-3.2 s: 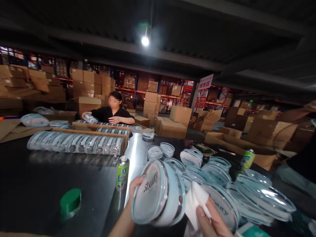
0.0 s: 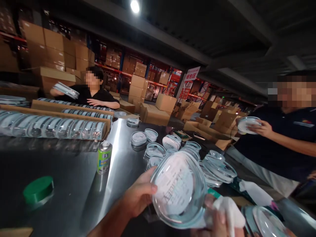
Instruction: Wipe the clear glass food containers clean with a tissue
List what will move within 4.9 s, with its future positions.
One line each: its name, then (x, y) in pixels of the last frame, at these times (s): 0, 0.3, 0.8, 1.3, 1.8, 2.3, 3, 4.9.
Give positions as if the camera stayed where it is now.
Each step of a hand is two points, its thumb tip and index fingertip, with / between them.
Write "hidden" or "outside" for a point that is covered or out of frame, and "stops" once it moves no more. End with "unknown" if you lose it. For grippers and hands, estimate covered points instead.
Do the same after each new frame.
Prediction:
white tissue: (229, 212) (198, 193) (198, 187) (190, 180) (191, 186) (191, 182) (158, 176) hidden
clear oval container with blue rim: (179, 190) (169, 170) (169, 171) (163, 166) (163, 168) (165, 171) (164, 175) outside
left hand: (157, 186)/(166, 170) (149, 180)/(158, 157) (151, 189)/(155, 153) (150, 184)/(150, 148) (143, 182)/(151, 150) (148, 184)/(147, 149) (145, 182)/(150, 152) unknown
right hand: (217, 201)/(226, 200) (204, 185)/(205, 180) (204, 176)/(202, 171) (196, 167)/(194, 161) (198, 174)/(195, 168) (193, 172)/(192, 167) (164, 176)/(155, 175) unknown

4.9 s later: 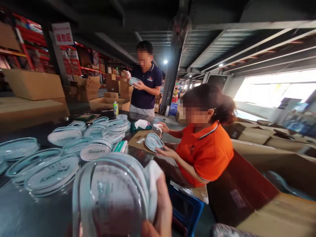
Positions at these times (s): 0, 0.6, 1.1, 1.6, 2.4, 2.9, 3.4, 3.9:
white tissue: (153, 184) (141, 158) (136, 147) (101, 138) (73, 173) (64, 176) (54, 182) (15, 193)
clear oval container with blue rim: (96, 151) (96, 151) (96, 151) (90, 155) (8, 210) outside outside outside

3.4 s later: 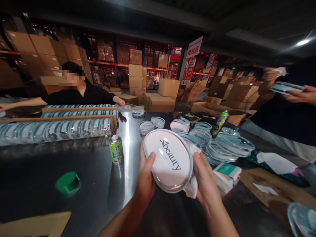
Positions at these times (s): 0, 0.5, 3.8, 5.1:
white tissue: (193, 171) (180, 162) (182, 153) (204, 157)
clear oval container with blue rim: (168, 160) (146, 149) (143, 143) (170, 144)
left hand: (152, 150)/(145, 140) (135, 146)/(119, 137) (133, 143)/(116, 140) (171, 150)/(144, 139)
right hand: (194, 152)/(191, 151) (176, 152)/(177, 147) (169, 153)/(176, 148) (194, 152)/(199, 148)

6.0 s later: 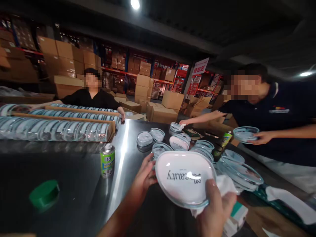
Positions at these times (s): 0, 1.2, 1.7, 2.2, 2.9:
white tissue: (223, 190) (189, 181) (191, 178) (199, 178) (198, 186)
clear oval container with blue rim: (186, 178) (160, 194) (165, 195) (171, 195) (159, 185)
left hand: (152, 160)/(155, 154) (149, 162)/(153, 168) (151, 164)/(156, 163) (158, 169)/(165, 164) (151, 164)/(152, 156)
right hand: (208, 176)/(222, 179) (183, 178)/(189, 168) (188, 176)/(189, 166) (192, 178)/(195, 166) (194, 174)/(197, 168)

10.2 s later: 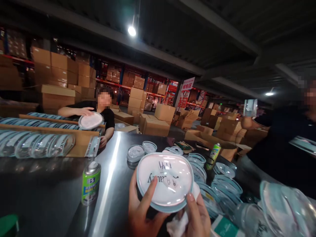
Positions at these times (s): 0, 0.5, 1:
white tissue: (187, 211) (194, 207) (197, 194)
clear oval container with black handwriting: (165, 181) (166, 192) (164, 205)
left hand: (166, 204)/(156, 179) (138, 178)/(142, 169) (138, 178)/(142, 180)

